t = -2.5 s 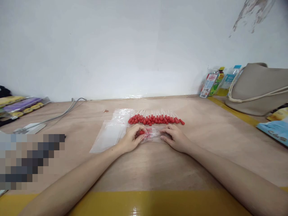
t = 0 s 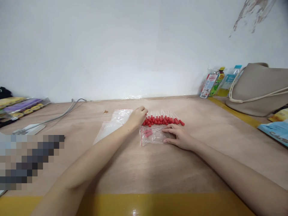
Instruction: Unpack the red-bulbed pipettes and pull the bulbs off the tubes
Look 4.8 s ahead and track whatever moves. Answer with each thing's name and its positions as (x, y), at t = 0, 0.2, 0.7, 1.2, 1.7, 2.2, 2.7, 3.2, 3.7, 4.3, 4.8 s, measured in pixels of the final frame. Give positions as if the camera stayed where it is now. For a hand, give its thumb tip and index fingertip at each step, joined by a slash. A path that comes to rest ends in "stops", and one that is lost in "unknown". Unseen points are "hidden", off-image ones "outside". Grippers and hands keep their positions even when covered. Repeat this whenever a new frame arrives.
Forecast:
clear zip bag with red seal: (155, 136) (155, 136) (155, 136) (156, 137) (155, 138) (153, 138) (151, 138) (151, 138) (151, 138) (151, 143) (134, 136)
small bunch of red-bulbed pipettes: (152, 133) (152, 133) (152, 133) (150, 135) (147, 136) (139, 136) (109, 105) (155, 115) (154, 118) hidden hidden
left hand: (146, 114)/(147, 114) (150, 117)/(149, 111) (140, 129)/(141, 129) (147, 139)/(146, 138) (141, 138)/(143, 139) (136, 139)/(138, 137) (113, 109)/(115, 103) (154, 113)/(157, 113) (155, 119)/(159, 117) (144, 145)/(142, 135) (122, 139)/(125, 131)
right hand: (164, 141)/(161, 132) (164, 141)/(161, 132) (164, 141)/(161, 132) (164, 146)/(159, 133) stops

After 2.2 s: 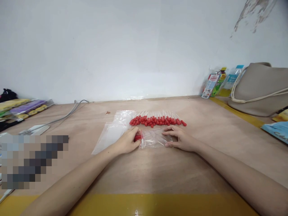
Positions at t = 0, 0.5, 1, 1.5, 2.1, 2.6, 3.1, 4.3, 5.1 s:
clear zip bag with red seal: (155, 139) (154, 138) (154, 138) (154, 138) (153, 143) (136, 137) (115, 132) (110, 128) (110, 128)
small bunch of red-bulbed pipettes: (141, 137) (112, 106) (157, 116) (156, 119) hidden hidden hidden hidden hidden
red rubber pipette bulb: hidden hidden hidden hidden hidden hidden hidden (136, 119) (143, 135)
clear glass pipette tube: hidden hidden hidden hidden hidden hidden hidden (140, 114) (156, 135)
left hand: (138, 140)/(140, 138) (116, 109)/(117, 104) (156, 113)/(158, 114) (157, 120)/(161, 118) (146, 145)/(144, 135) (125, 140)/(127, 131) (113, 139)/(109, 128) (143, 120)/(140, 118) (141, 137)/(142, 135)
right hand: (166, 146)/(161, 134) (166, 146)/(162, 134) (166, 146)/(161, 134) (166, 146)/(161, 135) (166, 148)/(160, 135) (166, 146)/(160, 136) (165, 146)/(160, 136) (166, 146)/(160, 136) (159, 140)/(156, 130)

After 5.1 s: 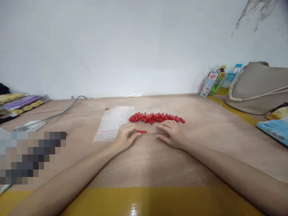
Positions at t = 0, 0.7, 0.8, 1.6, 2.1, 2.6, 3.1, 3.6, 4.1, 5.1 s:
red rubber pipette bulb: (142, 131) (147, 134) (147, 134) (146, 135) (146, 136) (146, 136) (142, 133) (135, 126) hidden hidden
clear glass pipette tube: (155, 132) (157, 135) (157, 135) (156, 136) (156, 136) (157, 136) (160, 131) (160, 125) (158, 126) (157, 127)
left hand: (141, 133)/(141, 132) (149, 136)/(149, 134) (149, 136)/(148, 134) (147, 135)/(146, 138) (149, 138)/(150, 134) (147, 137)/(149, 137) (142, 134)/(144, 133) (133, 129)/(138, 123) (140, 132)/(144, 127) (152, 120)/(146, 118)
right hand: (157, 136)/(155, 127) (151, 136)/(149, 136) (151, 136)/(149, 137) (152, 137)/(154, 140) (153, 136)/(152, 136) (154, 137)/(150, 137) (161, 132)/(159, 132) (164, 128)/(160, 128) (155, 137)/(156, 132) (155, 138)/(155, 126)

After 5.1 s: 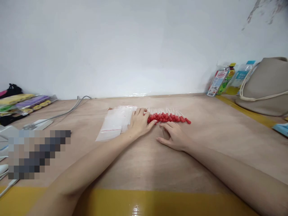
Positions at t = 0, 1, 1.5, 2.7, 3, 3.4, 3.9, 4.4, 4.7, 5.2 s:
red rubber pipette bulb: (147, 117) (150, 135) (153, 137) (153, 137) (152, 138) (142, 131) (134, 123) (138, 124) stops
clear glass pipette tube: hidden (161, 133) (160, 136) (160, 135) (161, 135) (164, 127) (164, 123) (162, 124) stops
left hand: (155, 120)/(150, 118) (144, 137)/(150, 136) (155, 138)/(157, 135) (153, 139)/(154, 142) (152, 140)/(153, 142) (141, 133)/(143, 133) (135, 126)/(134, 125) (136, 126)/(137, 123) (133, 119)/(132, 116) (138, 115)/(138, 116)
right hand: (159, 139)/(159, 126) (160, 137)/(155, 130) (159, 138)/(154, 134) (160, 140)/(157, 139) (162, 140)/(157, 138) (167, 132)/(163, 130) (171, 129)/(169, 130) (165, 132)/(165, 133) (161, 134)/(164, 134) (159, 136)/(160, 129)

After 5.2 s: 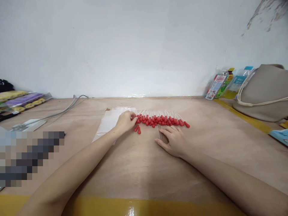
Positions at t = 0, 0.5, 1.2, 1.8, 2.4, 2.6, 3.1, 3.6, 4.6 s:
red rubber pipette bulb: (133, 117) (134, 119) (149, 138) (152, 141) (150, 145) (148, 146) (138, 131) (131, 127) (132, 128)
clear glass pipette tube: (140, 113) (143, 113) (161, 138) (161, 141) (159, 145) (159, 146) (167, 132) (166, 127) (163, 130)
left hand: (137, 117)/(136, 118) (132, 119)/(133, 118) (146, 141)/(149, 137) (153, 144)/(155, 142) (150, 146)/(151, 148) (150, 146)/(151, 148) (138, 133)/(140, 131) (132, 129)/(131, 127) (129, 128)/(131, 125)
right hand: (157, 140)/(158, 132) (159, 137)/(160, 129) (158, 140)/(155, 137) (157, 144)/(154, 143) (159, 147)/(155, 145) (159, 148)/(156, 146) (168, 133)/(165, 130) (169, 130)/(166, 130) (160, 137)/(162, 136)

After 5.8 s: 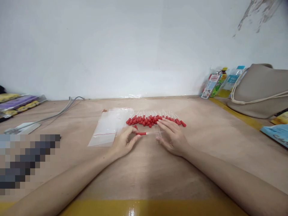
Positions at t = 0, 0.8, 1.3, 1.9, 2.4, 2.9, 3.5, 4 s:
red rubber pipette bulb: (141, 134) (149, 141) (150, 144) (147, 145) (139, 141) (123, 125) (127, 129) (127, 129)
clear glass pipette tube: (154, 133) (158, 142) (159, 144) (157, 146) (161, 139) (163, 127) (161, 131) (161, 131)
left hand: (139, 136)/(139, 134) (149, 143)/(150, 140) (149, 145)/(150, 146) (147, 146)/(150, 147) (141, 143)/(144, 143) (124, 126)/(125, 123) (125, 124)/(124, 121) (129, 121)/(127, 122)
right hand: (159, 138)/(158, 123) (154, 144)/(148, 139) (155, 146)/(151, 145) (157, 147)/(152, 145) (163, 143)/(157, 141) (168, 130)/(164, 128) (163, 134)/(162, 131) (161, 136)/(162, 132)

